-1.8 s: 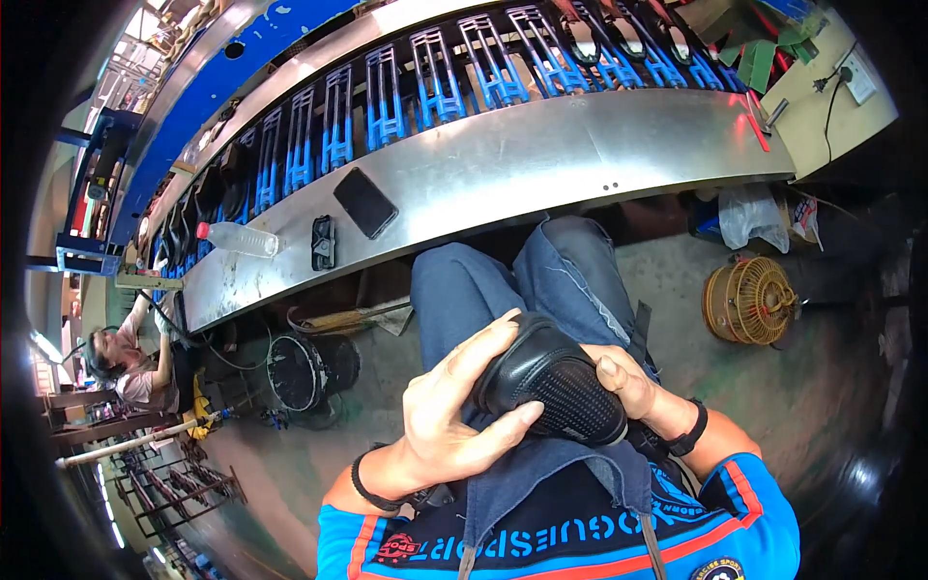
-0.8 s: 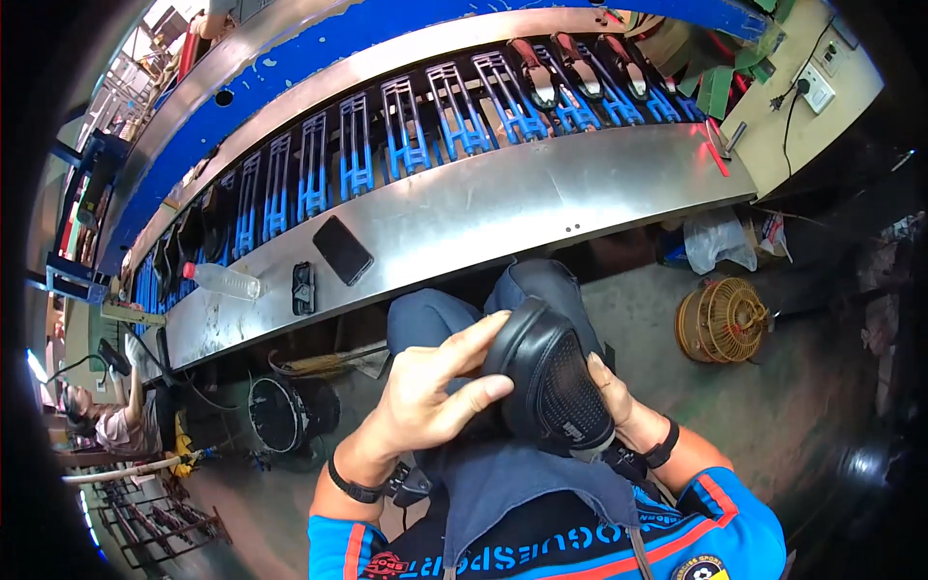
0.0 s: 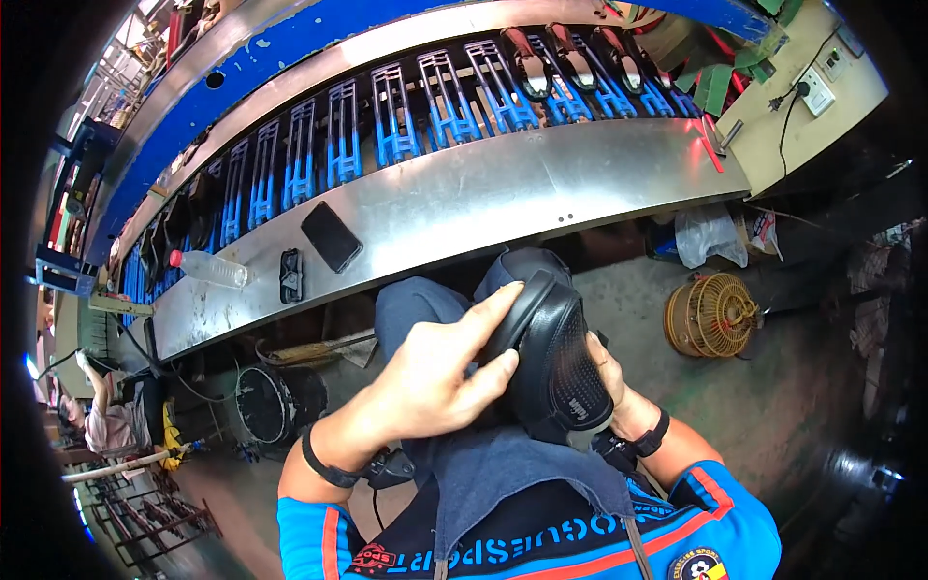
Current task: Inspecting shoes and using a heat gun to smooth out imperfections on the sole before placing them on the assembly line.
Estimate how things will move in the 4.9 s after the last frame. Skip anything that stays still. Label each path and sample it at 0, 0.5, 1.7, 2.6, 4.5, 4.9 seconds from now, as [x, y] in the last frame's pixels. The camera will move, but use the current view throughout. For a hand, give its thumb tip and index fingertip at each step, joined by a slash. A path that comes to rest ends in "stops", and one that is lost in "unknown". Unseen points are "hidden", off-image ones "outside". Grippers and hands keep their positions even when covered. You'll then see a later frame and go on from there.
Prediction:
black shoe on a green last: [555, 360] [564, 348] [443, 376] [454, 372] [470, 282] [478, 297]
left hand: [508, 364]/[512, 281] [547, 393]/[540, 292] [433, 363]/[388, 271] [395, 305]/[442, 287] [465, 296]/[460, 281] [465, 303]/[464, 285]
right hand: [588, 330]/[531, 335] [591, 324]/[535, 326] [472, 359]/[436, 288] [515, 420]/[480, 382] [477, 289]/[486, 262] [493, 257]/[480, 247]

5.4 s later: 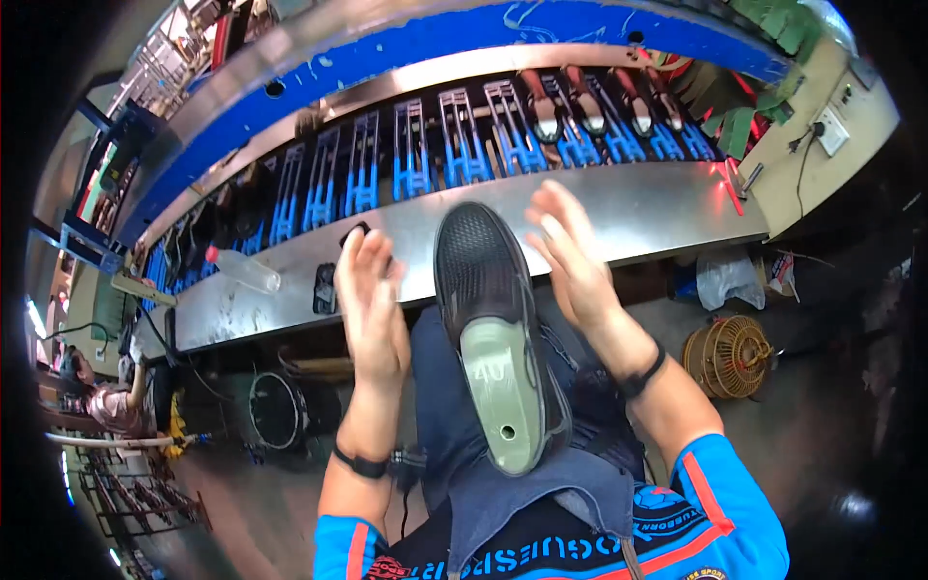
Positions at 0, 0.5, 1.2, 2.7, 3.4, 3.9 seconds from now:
black shoe on a green last: [493, 333] [525, 360] [498, 358] [369, 150] hidden hidden
black shoe upper on a green last: [541, 106] [541, 106] hidden [538, 118] [575, 186] [593, 201]
black rubber sole: hidden hidden hidden outside outside [436, 361]
left hand: [433, 305]/[412, 212] [526, 352]/[491, 295] [456, 317]/[468, 306] [413, 186]/[400, 157] outside [531, 430]/[522, 427]
right hand: [546, 201]/[529, 176] [534, 337]/[526, 281] [530, 382]/[534, 335] [557, 134]/[553, 127] [588, 244]/[602, 211] [606, 192]/[639, 148]

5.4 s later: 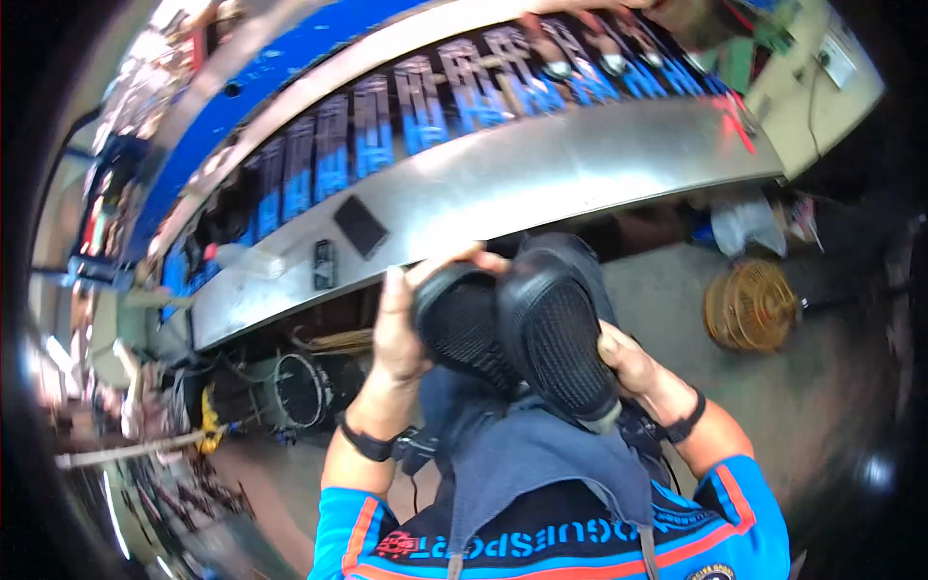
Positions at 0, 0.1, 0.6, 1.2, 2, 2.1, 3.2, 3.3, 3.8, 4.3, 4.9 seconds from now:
black shoe upper on a green last: [558, 341] [531, 368] [522, 400] [521, 397] [536, 389] [545, 378] [560, 341] [564, 346] [560, 334] [441, 359] [452, 392]
black rubber sole: [464, 326] [458, 314] [482, 361] [496, 358] [499, 359] [501, 348] [453, 269] [448, 272] [442, 262] [419, 288] [412, 311]
left hand: [377, 271]/[475, 249] [378, 289]/[487, 265] [411, 355]/[496, 325] [421, 353]/[498, 320] [530, 413]/[458, 320] [544, 411]/[444, 313] [495, 324]/[483, 248] [491, 325]/[486, 250] [573, 408]/[471, 241] [368, 299]/[400, 268] [375, 330]/[438, 295]
right hand: [604, 339]/[538, 314] [587, 361]/[517, 329] [572, 381]/[514, 360] [566, 370]/[523, 365] [578, 367]/[527, 360] [589, 357]/[530, 349] [588, 312]/[528, 324] [591, 314]/[530, 330] [588, 301]/[528, 324] [508, 388]/[515, 339] [460, 353]/[423, 278]

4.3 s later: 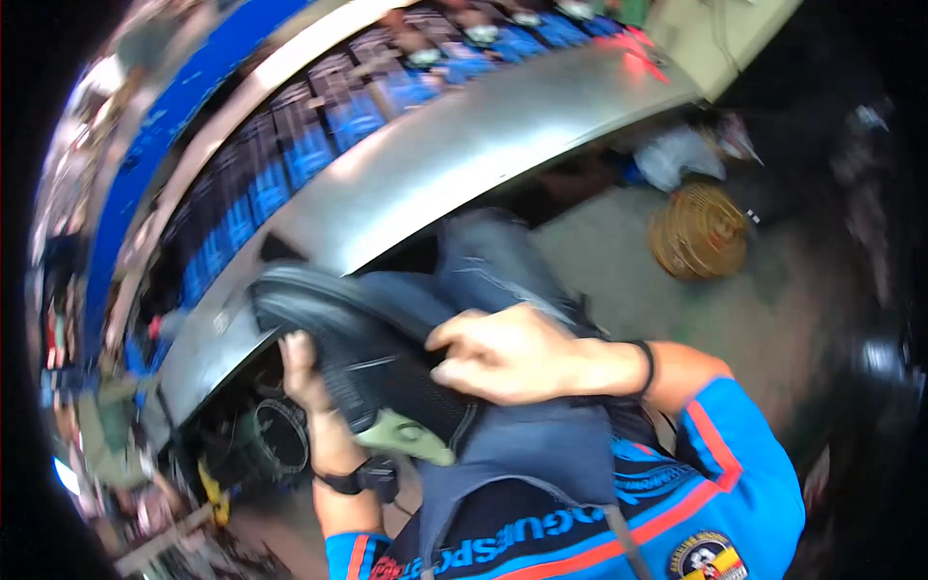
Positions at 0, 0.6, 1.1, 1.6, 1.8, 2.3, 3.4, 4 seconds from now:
black shoe upper on a green last: [374, 377] [392, 408] [400, 420] [390, 343] [342, 365] [423, 316] [393, 237] [400, 270]
black rubber sole: [348, 307] [345, 335] [332, 352] [411, 282] [390, 441] [432, 312] [400, 256] [407, 302]
left hand: [290, 336]/[314, 296] [305, 365]/[358, 312] [313, 375]/[339, 311] [332, 291]/[374, 280] [329, 318]/[365, 311] [354, 253]/[374, 244] [391, 273]/[384, 258] [329, 295]/[360, 271]
right hand: [447, 389]/[443, 336] [381, 368]/[323, 304] [380, 383]/[364, 331] [449, 405]/[389, 414] [373, 398]/[312, 328] [384, 230]/[395, 239] [400, 263]/[405, 227] [394, 258]/[375, 262]

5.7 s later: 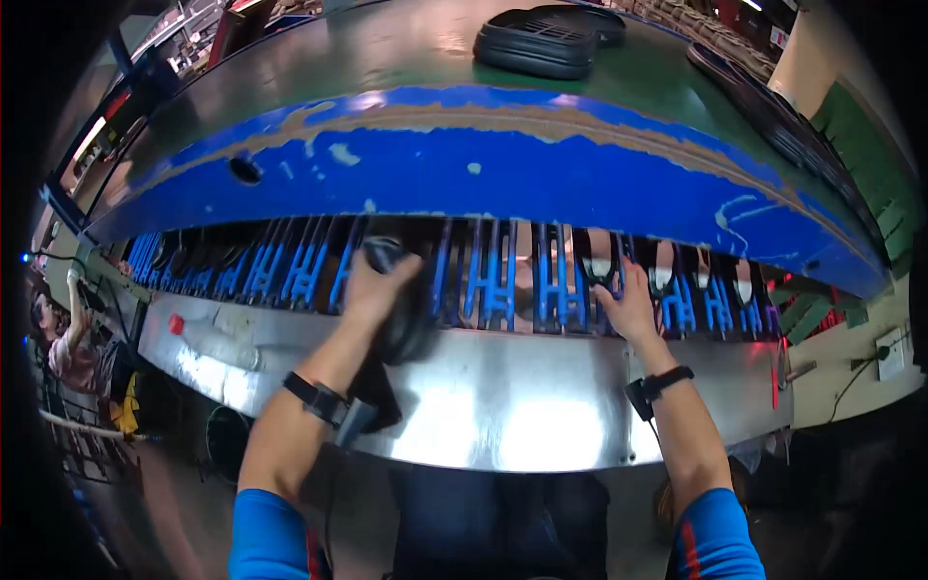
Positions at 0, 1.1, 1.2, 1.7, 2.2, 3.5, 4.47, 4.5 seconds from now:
black shoe upper on a green last: [599, 261] [604, 357] [619, 397] outside outside outside outside outside
black rubber sole: [534, 46] [488, 329] [448, 497] [412, 510] [402, 546] outside outside outside
left hand: [417, 267]/[379, 258] outside outside [397, 488]/[383, 463] [360, 565]/[440, 550] outside outside outside
right hand: [598, 286]/[628, 257] [643, 422]/[668, 384] [671, 455]/[702, 415] outside/[567, 556] outside outside outside outside

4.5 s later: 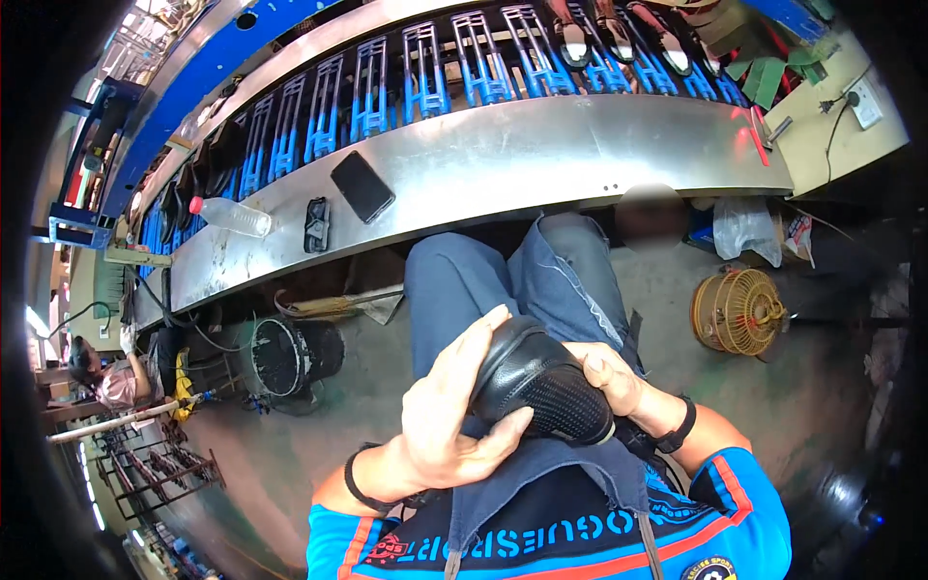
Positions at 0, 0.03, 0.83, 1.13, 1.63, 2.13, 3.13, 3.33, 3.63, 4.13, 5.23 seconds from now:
black shoe upper on a green last: [544, 389] [547, 388] [606, 350] [605, 354] [477, 307] [450, 365] [493, 340] [512, 305] [506, 284] [507, 237] [513, 334]
black rubber sole: [500, 348] [504, 347] [566, 298] [560, 317] [483, 235] [438, 280] [518, 429] [516, 313] [513, 306] [530, 288] [525, 450]
left hand: [525, 412]/[488, 316] [528, 407]/[489, 316] [532, 359]/[533, 265] [547, 369]/[558, 282] [464, 278]/[460, 236] [428, 346]/[407, 244] [465, 279]/[477, 277] [449, 240]/[483, 230] [487, 233]/[493, 231] [507, 318]/[503, 285] [449, 322]/[475, 238]
right hand: [582, 361]/[536, 372] [583, 361]/[535, 371] [629, 299]/[568, 306] [621, 300]/[564, 300] [497, 361]/[518, 281] [474, 333]/[439, 260] [516, 379]/[477, 307] [504, 219]/[495, 220] [502, 243]/[505, 251] [536, 305]/[539, 264] [612, 359]/[547, 270]

